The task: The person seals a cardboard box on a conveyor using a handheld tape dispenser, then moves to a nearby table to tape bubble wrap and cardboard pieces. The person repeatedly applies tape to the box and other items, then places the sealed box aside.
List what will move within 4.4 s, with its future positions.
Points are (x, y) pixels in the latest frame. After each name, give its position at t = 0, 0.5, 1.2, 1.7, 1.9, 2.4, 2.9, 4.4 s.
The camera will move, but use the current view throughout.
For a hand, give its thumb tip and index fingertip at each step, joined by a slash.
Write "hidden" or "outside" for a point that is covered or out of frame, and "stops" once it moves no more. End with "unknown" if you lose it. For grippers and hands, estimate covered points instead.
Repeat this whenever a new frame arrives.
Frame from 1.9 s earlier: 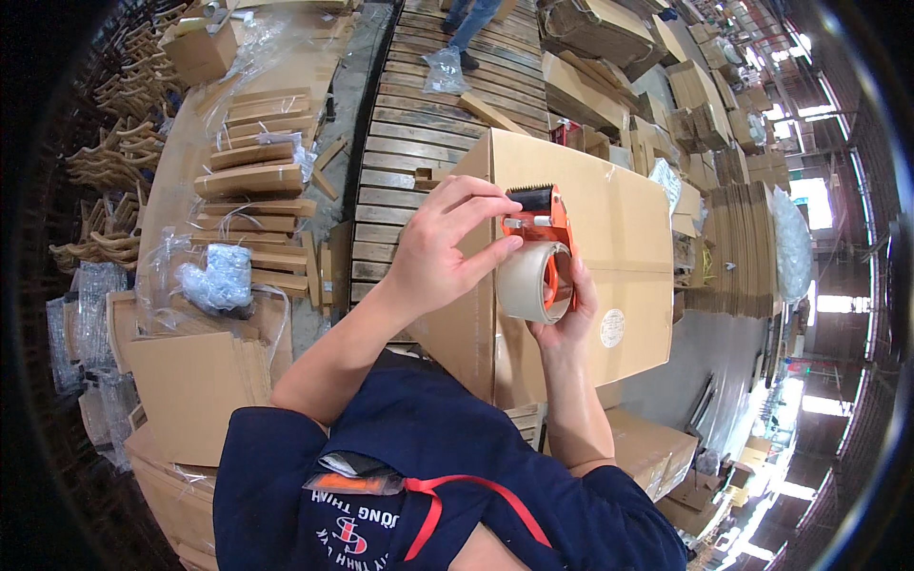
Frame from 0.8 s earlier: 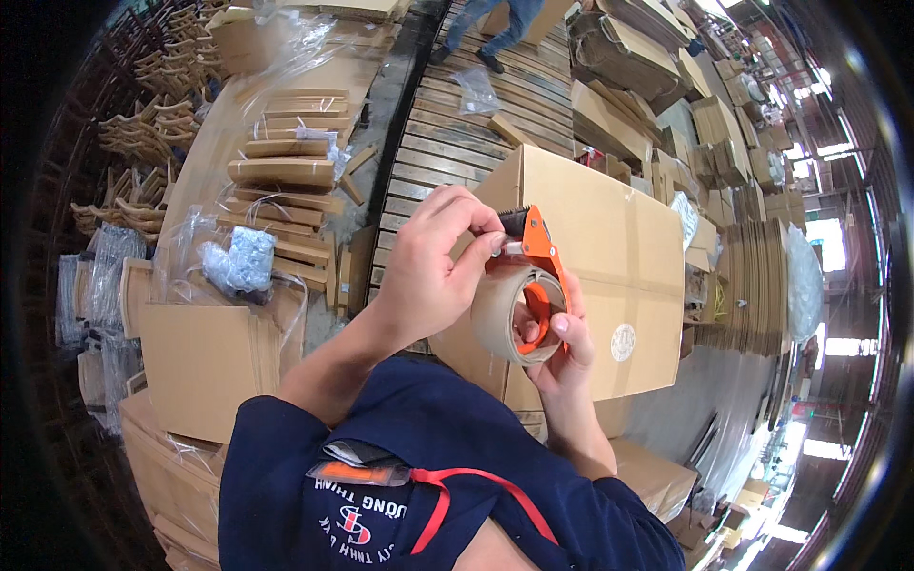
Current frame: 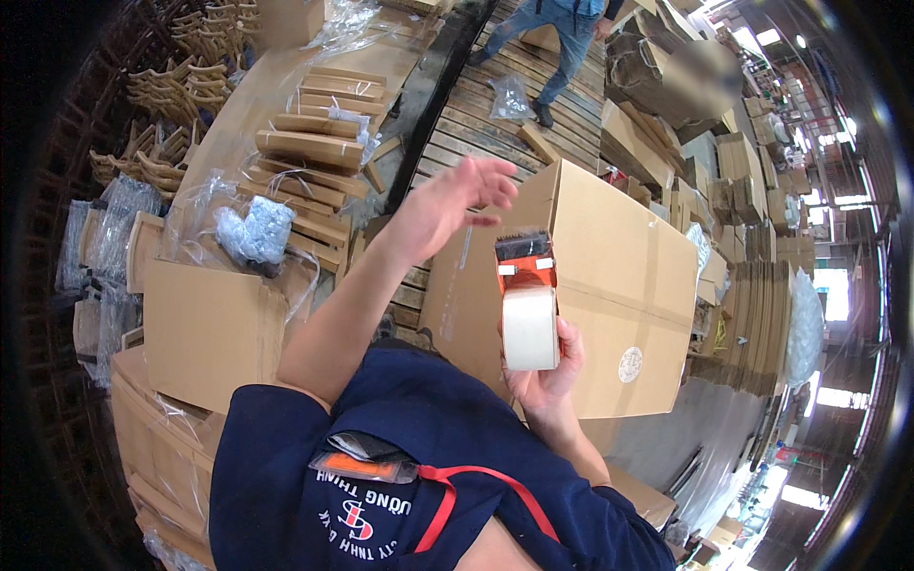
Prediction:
orange tape dispenser: (528, 300) (596, 221) (560, 209) (612, 258) (630, 277) (611, 374) (589, 456) (569, 478)
left hand: (474, 163)/(515, 186) (513, 216)/(508, 218) (560, 278)/(502, 239) (570, 273)/(576, 226) (579, 269)/(586, 234) (618, 295)/(606, 309) (605, 415)/(592, 422) (553, 241)/(531, 232)
right hand: (565, 317)/(532, 296) (626, 251)/(616, 197) (555, 214)/(547, 211) (610, 236)/(599, 234) (632, 265)/(625, 263) (597, 409)/(607, 392) (568, 472)/(615, 459) (558, 498)/(581, 480)

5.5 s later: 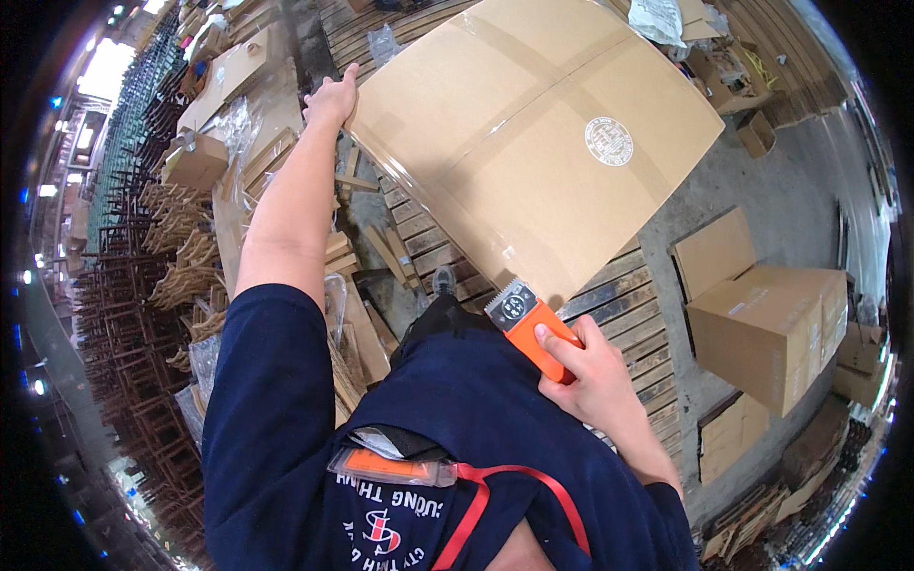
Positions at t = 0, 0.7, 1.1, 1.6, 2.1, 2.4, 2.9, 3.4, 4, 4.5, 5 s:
orange tape dispenser: (533, 328) (560, 360) (610, 333) (716, 265) (583, 168) (623, 169) (680, 174) (682, 97) (780, 138) (810, 164) (805, 223)
large ARTICLE cardboard box: (531, 150) (531, 150) (531, 150) (531, 150) (567, 174) (558, 144) (583, 148) (587, 104) (657, 114) (671, 149) (683, 197)
left hand: (354, 62)/(326, 76) (350, 63)/(328, 61) (556, 315)/(556, 272) (439, 185)/(425, 144) (371, 103)/(380, 88) (361, 106)/(385, 94) (408, 69)/(435, 62) outside outside (618, 87)/(596, 85) (598, 138)/(570, 142)
right hand: (550, 378)/(539, 332) (566, 401)/(566, 366) (608, 350)/(613, 334) (696, 285)/(735, 268) (583, 186)/(614, 150) (632, 189)/(660, 172) (696, 182)/(712, 174) (673, 94)/(689, 86) (791, 141)/(791, 140) (818, 166)/(814, 161) (810, 224)/(804, 222)

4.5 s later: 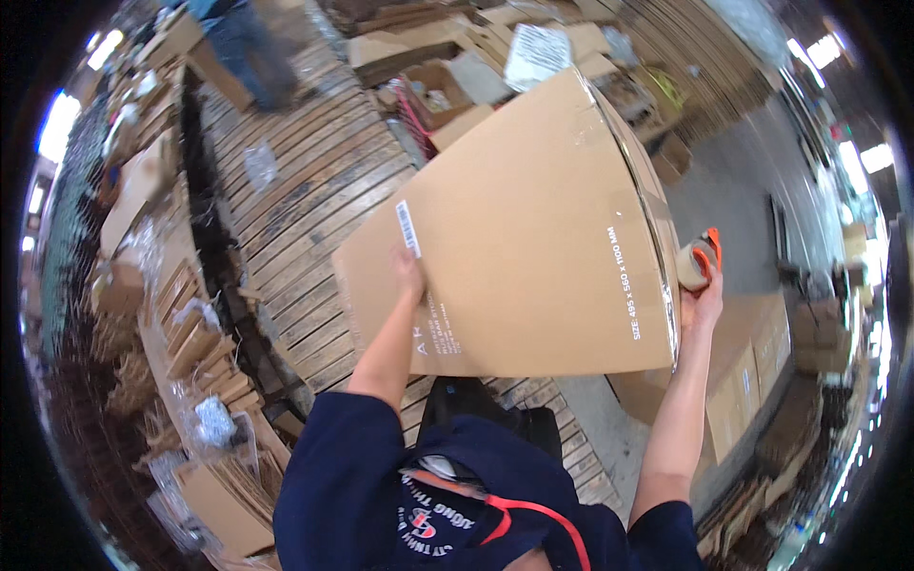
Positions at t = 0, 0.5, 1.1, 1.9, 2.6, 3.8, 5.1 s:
orange tape dispenser: (700, 260) (704, 298) (699, 320) (578, 364) (578, 337) (641, 418) (612, 364)
large ARTICLE cardboard box: (528, 243) (575, 273) (586, 288) (566, 274) (576, 266) (630, 334) (621, 275)
left hand: (413, 233)/(396, 229) (416, 281)/(390, 289) (445, 275)/(420, 291) (500, 277)/(470, 256) (563, 267)/(540, 240) (658, 369)/(677, 361) (661, 285)/(660, 263)
right hand: (713, 264)/(708, 252) (711, 300)/(704, 296) (704, 328)/(699, 323) (579, 370)/(585, 369) (581, 346)/(583, 338) (639, 425)/(642, 421) (610, 368)/(616, 370)

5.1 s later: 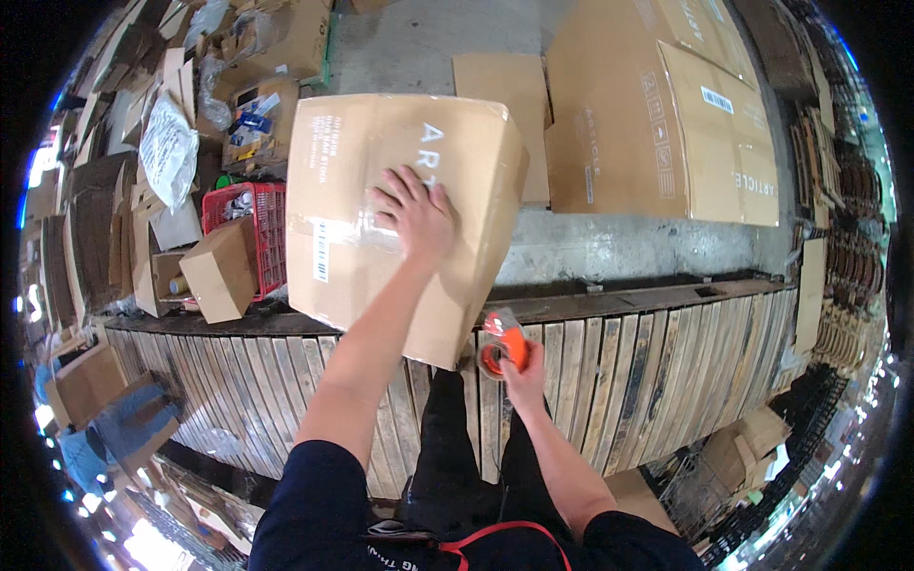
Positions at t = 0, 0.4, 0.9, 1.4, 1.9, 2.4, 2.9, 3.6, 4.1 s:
orange tape dispenser: (503, 345) (572, 386) (602, 367) (552, 310) (623, 259) (662, 223) (672, 123) (607, 122) (616, 334)
large ARTICLE cardboard box: (400, 221) (429, 271) (434, 297) (433, 304) (470, 284) (494, 257) (541, 163) (551, 84) (269, 538)
left hand: (437, 182)/(398, 164) (507, 285)/(463, 252) (515, 351)/(491, 306) (306, 311)/(305, 305) (362, 301)/(370, 292) (363, 278)/(379, 265) (383, 101)/(378, 118) (472, 113)/(443, 129) (454, 471)/(433, 461)
right hand: (502, 358)/(518, 339) (575, 388)/(584, 383) (609, 370)/(614, 360) (568, 324)/(577, 296) (589, 269)/(589, 256) (638, 228)/(633, 218) (635, 126)/(641, 113) (610, 126)/(619, 114) (605, 315)/(614, 292)

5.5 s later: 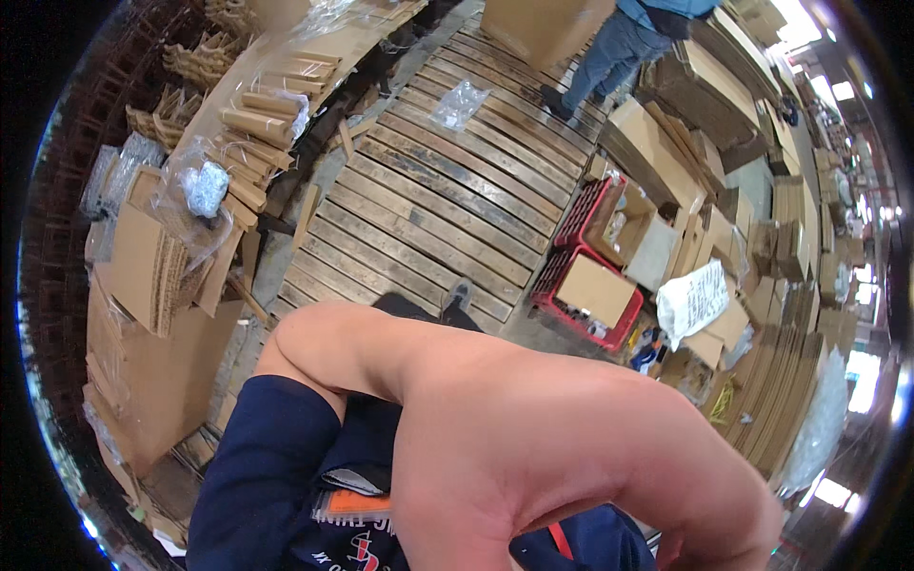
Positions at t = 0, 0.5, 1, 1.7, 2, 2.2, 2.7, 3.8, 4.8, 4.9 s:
orange tape dispenser: hidden (562, 100) (487, 94) (430, 78) (416, 5) outside (266, 43) (451, 61) (431, 41) (422, 21)
clear empty plastic bag: (458, 104) (458, 104) (458, 104) (458, 104) (386, 122) (371, 82) (230, 164) (202, 153) (287, 86) (300, 69)
right hand: (563, 362)/(564, 354) (559, 109)/(558, 102) (482, 88)/(490, 87) (437, 74)/(428, 80) (417, 4)/(404, 10) outside (274, 39)/(266, 38) (437, 61)/(442, 63) (416, 39)/(422, 49) (418, 18)/(418, 25)

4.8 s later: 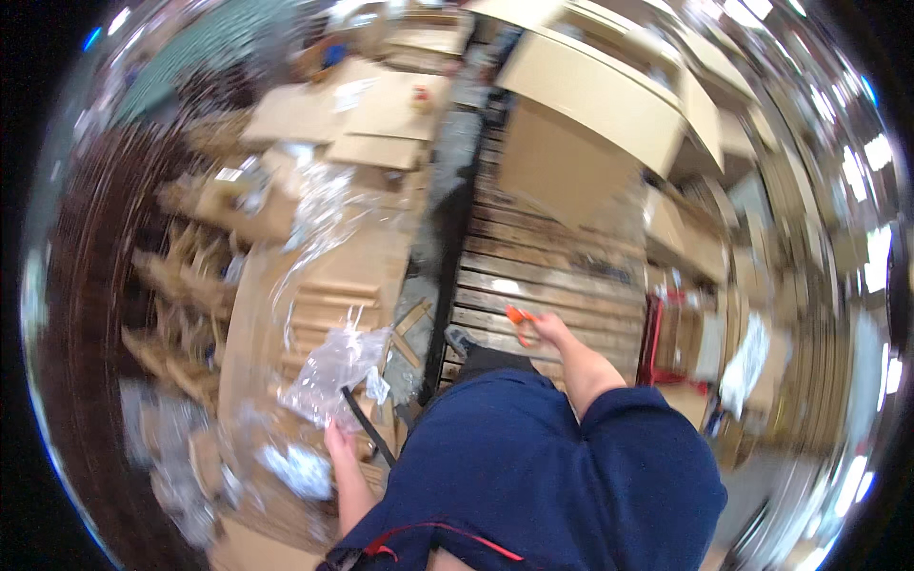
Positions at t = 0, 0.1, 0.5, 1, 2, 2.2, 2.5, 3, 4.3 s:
orange tape dispenser: (523, 325) (507, 307) (509, 316) (561, 367) (663, 379) (611, 380) (623, 364) (585, 377) (411, 476)
clear empty plastic bag: (336, 374) (345, 346) (432, 323) (466, 361) (682, 378) (682, 378) (682, 378) hidden hidden
left hand: (322, 408)/(322, 397) (341, 381)/(342, 368) (434, 328)/(440, 317) (501, 372)/(503, 355) (564, 398)/(556, 401) (554, 393)/(542, 388) (508, 416)/(491, 413) (451, 501)/(454, 506) (301, 498)/(305, 508)
right hand: (507, 332)/(513, 335) (502, 306)/(501, 309) (506, 325)/(502, 321) (555, 375)/(549, 366) (675, 380)/(672, 384) (621, 375)/(617, 380) (629, 357)/(624, 352) (574, 379)/(574, 371) (414, 476)/(408, 472)

